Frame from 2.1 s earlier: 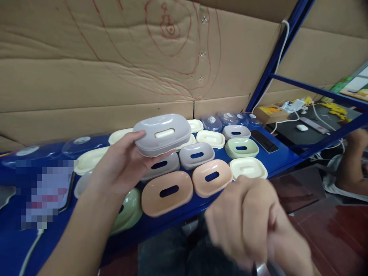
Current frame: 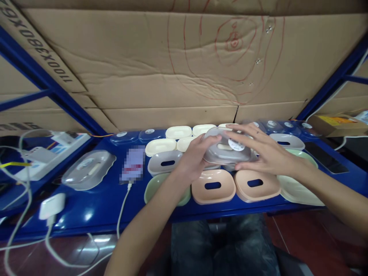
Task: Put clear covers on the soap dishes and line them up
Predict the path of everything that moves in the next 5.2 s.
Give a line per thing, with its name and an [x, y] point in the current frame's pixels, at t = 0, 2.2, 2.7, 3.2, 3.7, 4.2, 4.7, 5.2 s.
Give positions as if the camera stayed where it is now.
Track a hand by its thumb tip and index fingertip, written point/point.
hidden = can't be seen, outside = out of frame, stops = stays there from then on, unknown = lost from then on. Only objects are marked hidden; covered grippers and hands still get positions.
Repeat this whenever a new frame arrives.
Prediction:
grey soap dish with cream base: [223, 153] [95, 190] stops
clear cover with sticker: [230, 144] [93, 184] stops
grey slotted soap dish tray: [166, 163] [166, 163] [166, 163] [166, 163] [166, 163] [169, 164] [167, 160] [202, 152]
left hand: [225, 134]/[225, 135] [98, 195]/[80, 187] [134, 198]/[118, 177] [175, 202]/[179, 189] [167, 160]/[163, 150] [154, 156]/[153, 156] [156, 149]/[154, 145] [172, 139]/[174, 132]

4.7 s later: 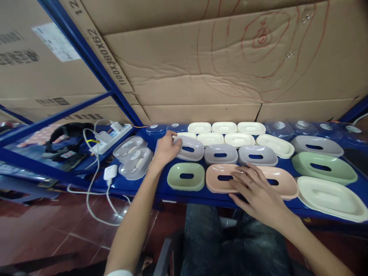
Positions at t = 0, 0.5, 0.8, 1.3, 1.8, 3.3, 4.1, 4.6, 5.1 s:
grey slotted soap dish tray: [189, 149] [213, 139] [219, 129] [229, 122] [228, 125] [240, 137] [231, 132] stops
cream soap dish base: [275, 146] [275, 146] [275, 146] [272, 143] [273, 140] [240, 138] [231, 134] stops
left hand: [180, 139]/[178, 136] [195, 130]/[196, 125] [207, 123]/[205, 121] [219, 124]/[221, 117] [217, 123]/[220, 120] [234, 133]/[234, 130] [220, 124]/[226, 123] stops
right hand: [232, 192]/[229, 183] [229, 190]/[229, 183] [236, 195]/[232, 188] [279, 149]/[275, 138] [276, 150]/[277, 135] [259, 129]/[253, 130] [269, 128]/[275, 123] [265, 128]/[285, 123] [266, 130]/[285, 122]

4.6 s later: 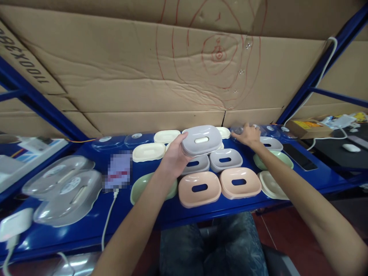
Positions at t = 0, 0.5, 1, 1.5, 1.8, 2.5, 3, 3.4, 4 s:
grey slotted soap dish tray: [201, 140] [201, 141] [205, 145] [209, 151] [209, 152] [209, 149] [213, 149] [214, 150] [217, 151]
clear cover with sticker: [239, 131] [240, 131] [224, 128] [206, 148] [204, 150] [203, 146] [209, 148] [211, 148] [208, 151]
left hand: [190, 133]/[196, 129] [190, 132]/[197, 130] [188, 131]/[201, 135] [191, 130]/[207, 137] [198, 131]/[206, 138] [204, 138]/[205, 139] [211, 147]/[206, 136] [213, 151]/[209, 138] [217, 157]/[208, 131]
right hand: [231, 133]/[245, 128] [232, 134]/[245, 126] [228, 141]/[226, 120] [215, 163]/[203, 143] [217, 164]/[203, 145] [216, 146]/[213, 128] [218, 143]/[219, 136] [219, 147]/[216, 139] [219, 143]/[221, 138]

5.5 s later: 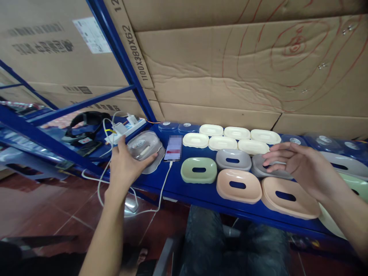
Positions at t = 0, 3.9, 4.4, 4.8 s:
right hand: [286, 143]/[272, 150] [351, 136]/outside unknown

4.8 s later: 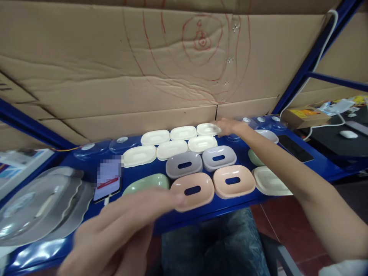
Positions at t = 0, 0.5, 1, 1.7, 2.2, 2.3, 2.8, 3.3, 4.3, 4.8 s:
cream soap dish base: [209, 129] [208, 127] [212, 116] [191, 136] [193, 139] [192, 137] [193, 139] [196, 147] [204, 141] [188, 136]
grey slotted soap dish tray: [219, 158] [219, 158] [219, 158] [219, 158] [219, 155] [219, 154] [222, 137] [201, 145] [202, 144] [186, 136]
right hand: [218, 137]/[211, 127] [218, 131]/[216, 128] [224, 119]/[221, 116] [226, 166]/[221, 154] [211, 166]/[214, 150] [210, 164]/[214, 149] [213, 151]/[220, 131] [192, 162]/[196, 138] [216, 126]/[216, 133] [222, 136]/[224, 129]

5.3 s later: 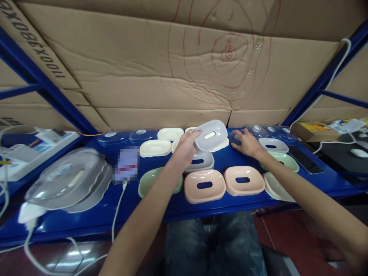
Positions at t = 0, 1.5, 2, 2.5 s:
grey slotted soap dish tray: [210, 136] [217, 153] stops
clear cover with sticker: [238, 138] [218, 148] stops
left hand: [204, 130]/[202, 130] [215, 132]/[211, 139] [220, 132]/[214, 142] unknown
right hand: [232, 143]/[233, 132] [220, 165]/[210, 150] [222, 165]/[211, 153] [222, 166]/[214, 151]

